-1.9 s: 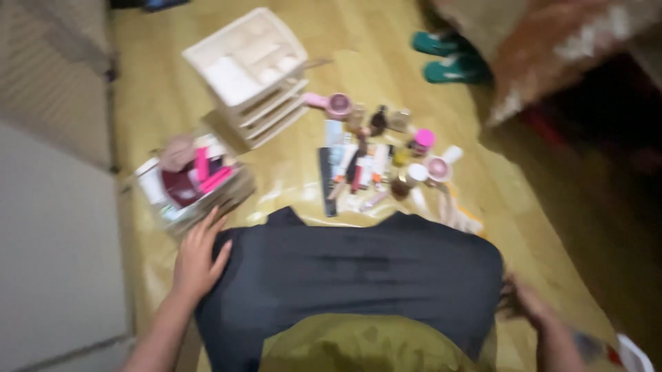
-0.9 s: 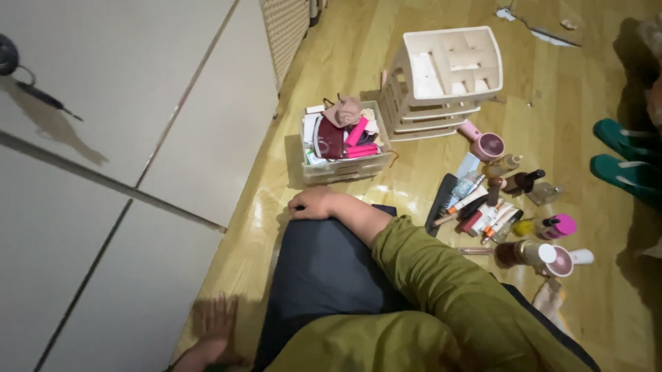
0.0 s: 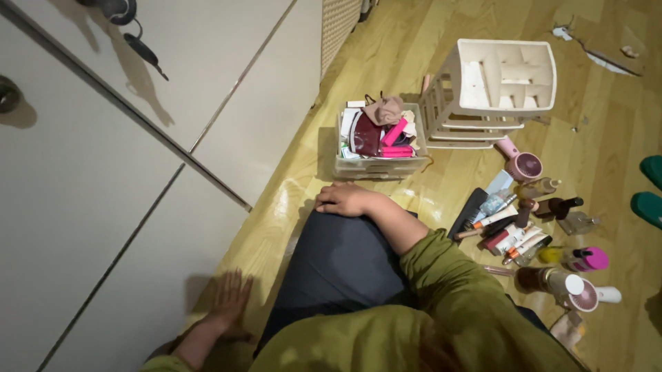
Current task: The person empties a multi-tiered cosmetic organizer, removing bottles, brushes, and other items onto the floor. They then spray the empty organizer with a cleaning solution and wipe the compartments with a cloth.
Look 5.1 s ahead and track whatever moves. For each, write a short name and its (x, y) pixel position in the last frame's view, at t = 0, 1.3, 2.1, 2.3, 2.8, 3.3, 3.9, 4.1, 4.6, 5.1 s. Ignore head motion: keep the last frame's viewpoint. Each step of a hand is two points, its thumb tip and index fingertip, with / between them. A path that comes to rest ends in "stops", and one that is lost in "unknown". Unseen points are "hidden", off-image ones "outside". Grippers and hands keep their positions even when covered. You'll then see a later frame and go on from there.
cream multi-tier cosmetic organizer: (491, 90) (491, 90) (503, 98) (510, 116) (512, 157) (507, 165) (497, 170) (508, 174) (504, 176) (495, 178)
left hand: (254, 343)/(250, 276) (429, 178)/(429, 158) (474, 115)/(461, 115) (491, 145)/(472, 148) (478, 193)/(462, 191) (454, 183)/(441, 175) (445, 174)/(435, 166) (455, 171)/(439, 165) (449, 175)/(442, 167) (449, 182)/(437, 175)
right hand: (319, 211)/(318, 209) outside/(571, 354) outside/(585, 361) outside/(588, 363) outside/(594, 367) outside outside outside outside (503, 360)/(511, 343)

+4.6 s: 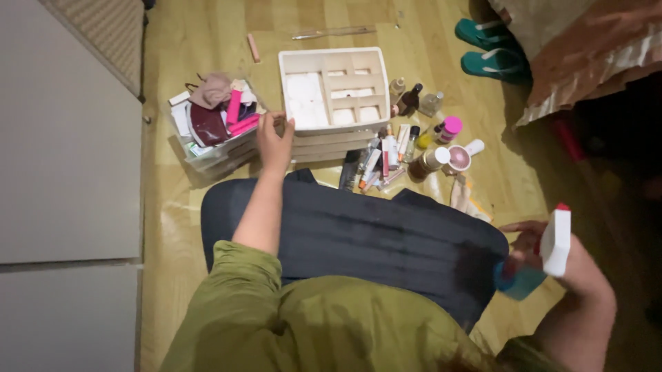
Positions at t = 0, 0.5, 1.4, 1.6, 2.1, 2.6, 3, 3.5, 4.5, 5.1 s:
cream multi-tier cosmetic organizer: (334, 98) (327, 104) (326, 103) (326, 101) (327, 104) (329, 105) (328, 107) (330, 108) (339, 125) (337, 124)
blue spray bottle with white and red trigger: (536, 260) (415, 243) (355, 224) (359, 220) (364, 218) (373, 234) (379, 237) (381, 234) (383, 226) (399, 228)
left hand: (293, 122)/(283, 118) (296, 128)/(283, 128) (292, 126)/(281, 126) (292, 125)/(281, 126) (293, 127)/(282, 127) (295, 128)/(284, 126) (294, 128)/(279, 118) (297, 137)/(276, 115) (301, 159)/(293, 140) (301, 159)/(291, 137)
right hand: (517, 257)/(513, 233) (403, 248)/(403, 231) (338, 219)/(345, 191) (343, 214)/(349, 189) (349, 208)/(354, 186) (354, 222)/(360, 201) (359, 222)/(365, 200) (364, 221)/(368, 197) (368, 217)/(373, 195) (388, 214)/(392, 193)

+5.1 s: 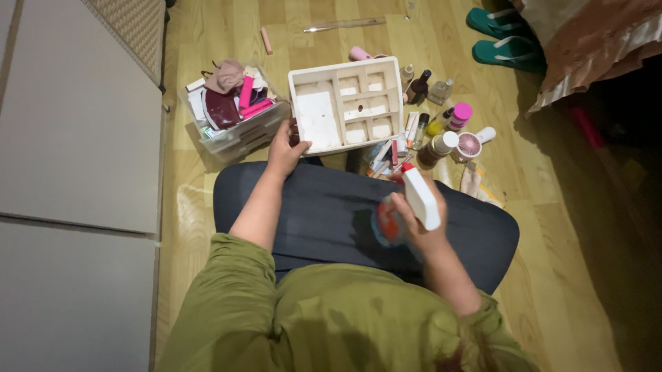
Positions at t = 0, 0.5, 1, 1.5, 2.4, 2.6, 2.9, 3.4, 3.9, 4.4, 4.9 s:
blue spray bottle with white and red trigger: (405, 211) (409, 237) (356, 246) stops
right hand: (394, 195)/(399, 174) (385, 242)/(388, 206) (374, 140)/(376, 132) (359, 118)/(358, 109) (373, 114)/(371, 110) (374, 118)/(371, 114) (374, 121)/(368, 118) (368, 119)/(361, 116) (371, 118)/(365, 116) (466, 73)/(475, 52) (393, 191)/(386, 182)

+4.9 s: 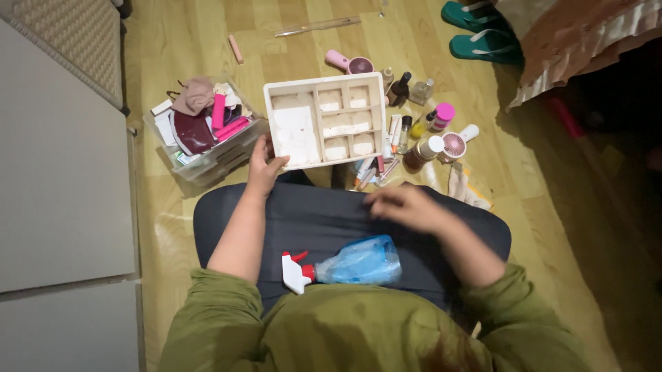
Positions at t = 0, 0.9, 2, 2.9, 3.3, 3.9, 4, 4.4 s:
blue spray bottle with white and red trigger: (348, 265) (341, 265) (380, 224) (385, 221) (391, 218) (392, 225) (393, 226) (428, 231)
right hand: (379, 208)/(371, 199) (342, 283)/(316, 237) (356, 223)/(354, 205) (362, 215)/(359, 193) (375, 209)/(372, 183) (375, 218)/(376, 200) (375, 219)/(377, 204) (405, 220)/(411, 203)

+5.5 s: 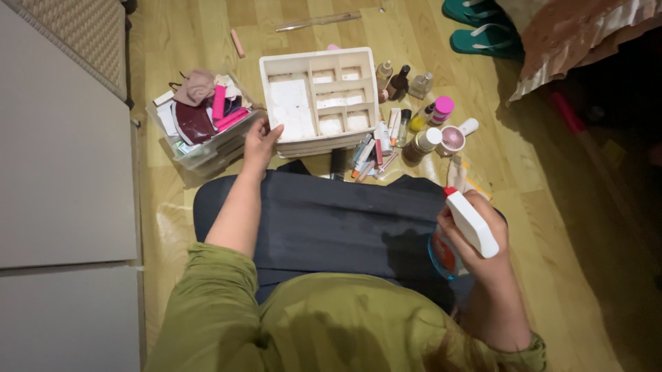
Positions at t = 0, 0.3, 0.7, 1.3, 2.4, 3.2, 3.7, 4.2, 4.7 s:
cream multi-tier cosmetic organizer: (319, 100) (320, 98) (318, 98) (314, 95) (315, 97) (323, 106) (323, 104) (332, 106) (325, 107)
blue spray bottle with white and red trigger: (458, 235) (452, 239) (386, 253) (360, 258) stops
white and yellow cloth: (465, 178) (465, 178) (465, 178) (465, 178) (480, 185) (434, 178) (384, 210) (344, 208) (348, 190)
left hand: (281, 127)/(276, 117) (281, 124)/(277, 115) (281, 124)/(278, 115) (274, 121)/(273, 115) (277, 125)/(274, 116) (288, 150)/(280, 132) (290, 150)/(281, 130) (299, 142)/(292, 129) (296, 137)/(288, 126)
right hand: (441, 222)/(445, 209) (432, 230)/(435, 214) (367, 266)/(352, 233) (364, 273)/(350, 259) (512, 203)/(512, 205) (476, 168)/(448, 148) (434, 229)/(409, 193) (374, 222)/(361, 203) (363, 172)/(362, 153)

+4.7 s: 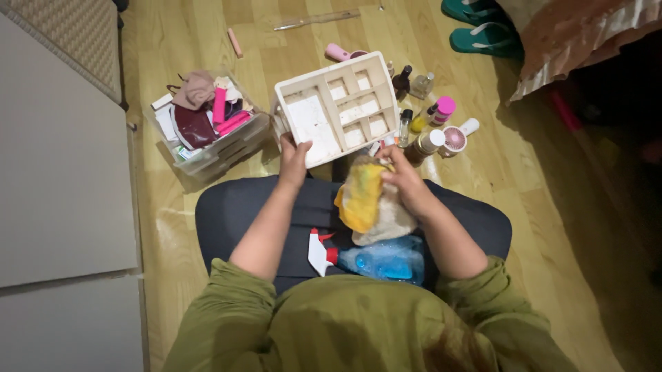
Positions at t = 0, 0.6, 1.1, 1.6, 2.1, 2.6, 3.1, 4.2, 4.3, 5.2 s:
cream multi-tier cosmetic organizer: (337, 110) (339, 111) (338, 112) (339, 113) (345, 121) (344, 119) (344, 119) (342, 112) stops
white and yellow cloth: (372, 202) (316, 156) (323, 164) (328, 172) (320, 160) (339, 186) (327, 158) (329, 157) (328, 157) (375, 176)
left hand: (308, 140)/(298, 129) (309, 140)/(302, 131) (305, 138)/(299, 138) (307, 140)/(299, 139) (322, 155)/(302, 141) (315, 146)/(302, 138) (313, 144)/(302, 139) (311, 141)/(299, 138) stops
right hand: (381, 180)/(379, 160) (307, 126)/(298, 108) (303, 126)/(290, 104) (322, 140)/(328, 136) (318, 128)/(300, 104) (337, 165)/(324, 169) (325, 137)/(326, 124) (325, 158)/(340, 139) (322, 166)/(342, 145) (404, 145)/(386, 141)

